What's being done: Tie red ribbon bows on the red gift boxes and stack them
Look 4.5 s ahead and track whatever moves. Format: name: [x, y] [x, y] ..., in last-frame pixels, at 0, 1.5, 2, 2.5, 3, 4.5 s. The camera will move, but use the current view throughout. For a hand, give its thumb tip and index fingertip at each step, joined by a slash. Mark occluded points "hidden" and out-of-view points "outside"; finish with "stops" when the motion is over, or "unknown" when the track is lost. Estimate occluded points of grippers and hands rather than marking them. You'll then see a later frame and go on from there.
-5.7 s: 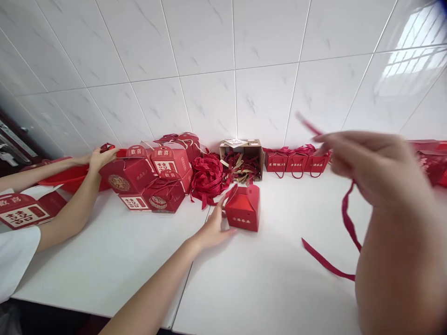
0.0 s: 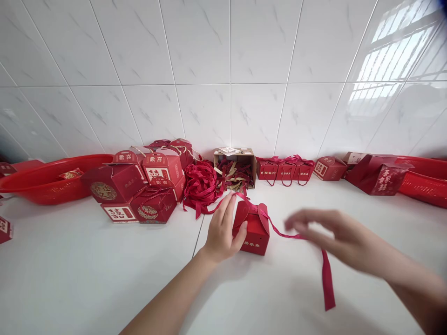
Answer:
small red gift box with gold lettering: [252, 228] [254, 233] [263, 239] [262, 237] [264, 258] [261, 259]
red satin ribbon: hidden [287, 239] [275, 233] [275, 232] [275, 242] [270, 237]
left hand: [243, 222]/[237, 197] [235, 210]/[228, 201] [236, 207]/[240, 216] [228, 207]/[222, 209] [245, 244]/[237, 251] [235, 276]/[235, 282]

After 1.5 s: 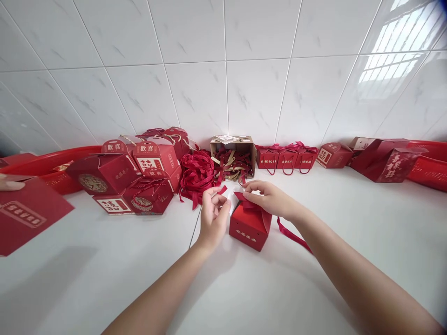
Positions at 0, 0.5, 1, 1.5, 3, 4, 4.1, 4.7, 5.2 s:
small red gift box with gold lettering: [250, 224] [259, 231] [258, 228] [260, 250] [258, 250] [282, 281] [283, 281] [289, 279] [295, 319]
red satin ribbon: [285, 231] [273, 224] [273, 223] [272, 234] [268, 228] [278, 237] [276, 236] [282, 237] [289, 271]
left hand: [230, 200]/[223, 192] [231, 198]/[235, 207] [224, 197]/[218, 200] [240, 236]/[232, 244] [230, 269]/[231, 274] [226, 140]/[232, 140] [249, 135]/[249, 132] [239, 148]/[241, 145] [251, 159]/[262, 170]
right hand: [243, 193]/[245, 201] [241, 203]/[244, 211] [271, 188]/[274, 195] [276, 231]/[280, 239] [286, 257]/[283, 263] [329, 143]/[318, 165] [319, 134]/[301, 153] [344, 114]/[323, 130] [316, 132]/[300, 151]

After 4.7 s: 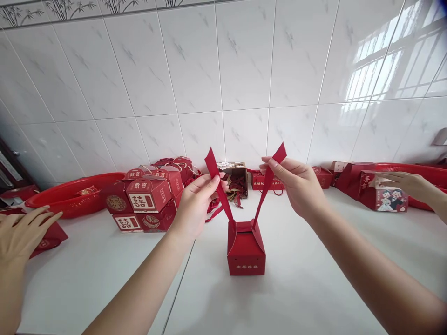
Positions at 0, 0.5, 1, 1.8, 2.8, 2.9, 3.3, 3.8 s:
small red gift box with gold lettering: [246, 249] [248, 271] [245, 270] [245, 270] [249, 267] [248, 266] [252, 273] [255, 276]
red satin ribbon: [244, 227] [246, 244] [244, 214] [244, 212] [249, 253] [249, 254] [250, 258] [256, 250]
left hand: [221, 177]/[224, 175] [227, 183]/[234, 189] [240, 199]/[242, 209] [209, 230]/[219, 219] [237, 254]/[229, 251] [236, 255]/[225, 256] [224, 274]/[226, 279] [246, 255]/[258, 253]
right hand: [270, 161]/[264, 167] [257, 169]/[254, 178] [239, 197]/[237, 207] [273, 211]/[261, 207] [262, 247]/[269, 251] [266, 247]/[276, 250] [283, 260]/[292, 277] [261, 247]/[264, 260]

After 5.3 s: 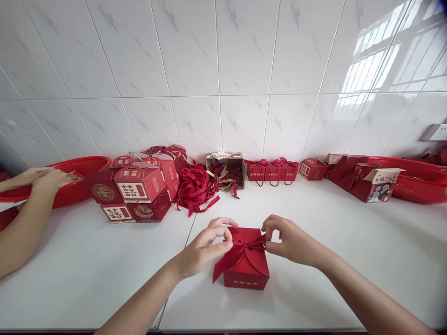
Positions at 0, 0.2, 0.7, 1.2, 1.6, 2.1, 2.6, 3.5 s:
small red gift box with gold lettering: [246, 259] [246, 258] [252, 256] [259, 224] [257, 185] [258, 177] stops
red satin ribbon: [245, 247] [246, 245] [252, 244] [259, 211] [256, 177] [258, 168] stops
red satin ribbon: hidden hidden [211, 203] [211, 203] [211, 203] [211, 203] [211, 211] [240, 212]
left hand: [229, 242]/[226, 250] [230, 236]/[222, 246] [231, 240]/[227, 250] [248, 217]/[245, 209] [250, 232]/[249, 218] [240, 224]/[240, 216] [209, 216]/[212, 215] [230, 222]/[233, 222]
right hand: [268, 246]/[272, 246] [271, 250]/[276, 252] [277, 251]/[282, 252] [272, 248]/[260, 226] [257, 194]/[257, 183] [258, 183]/[260, 171] [253, 197]/[254, 190] [261, 196]/[257, 197]

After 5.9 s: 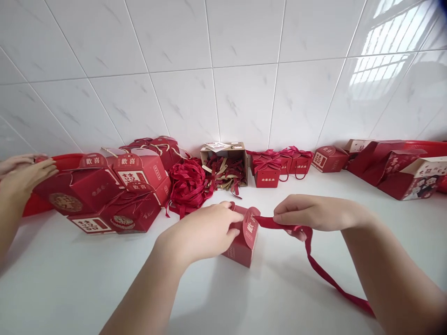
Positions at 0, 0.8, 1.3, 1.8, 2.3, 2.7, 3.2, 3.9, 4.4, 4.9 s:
red gift box with double-happiness print: hidden [235, 239] [235, 239] [234, 240] [233, 239] [234, 237] [240, 234] [251, 242] [258, 244] [258, 243]
red satin ribbon: [311, 256] [295, 251] [296, 253] [296, 256] [274, 256] [274, 246] [285, 223] [282, 246] [281, 244] [282, 242]
right hand: [275, 222]/[299, 231] [263, 214]/[282, 222] [259, 212]/[278, 225] [258, 214]/[278, 227] [248, 202]/[243, 202] [282, 175]/[280, 178] [311, 173]/[301, 180] [247, 211]/[249, 220] [249, 213]/[245, 221] [250, 213]/[245, 221]

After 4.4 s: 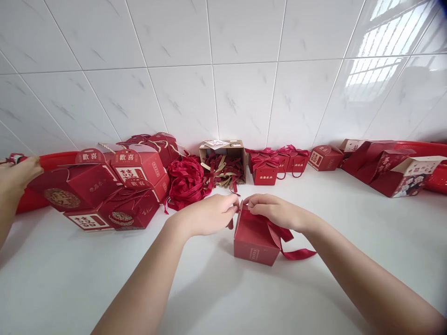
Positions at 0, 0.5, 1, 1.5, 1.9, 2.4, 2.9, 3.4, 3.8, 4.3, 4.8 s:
red gift box with double-happiness print: [257, 237] [257, 237] [256, 237] [255, 260] [253, 278] [254, 275] [255, 280] [254, 274] [252, 267] stops
red satin ribbon: [279, 237] [280, 235] [262, 204] [255, 235] [253, 245] [255, 244] [258, 243] [256, 240] [255, 247] [260, 247] [257, 238]
left hand: [237, 210]/[235, 219] [238, 207]/[231, 216] [212, 202]/[207, 204] [243, 235]/[231, 240] [208, 240]/[189, 252] [219, 236]/[196, 247] [222, 234]/[191, 244] [223, 239]/[194, 252] [224, 247]/[205, 264] [206, 255]/[202, 268] [203, 242]/[209, 240]
right hand: [248, 208]/[244, 217] [250, 208]/[244, 216] [269, 186]/[269, 193] [263, 233]/[264, 238] [288, 226]/[310, 246] [296, 250]/[304, 247] [300, 242]/[295, 238] [295, 234]/[308, 254] [294, 251]/[295, 256] [294, 245]/[301, 263] [301, 242]/[296, 230]

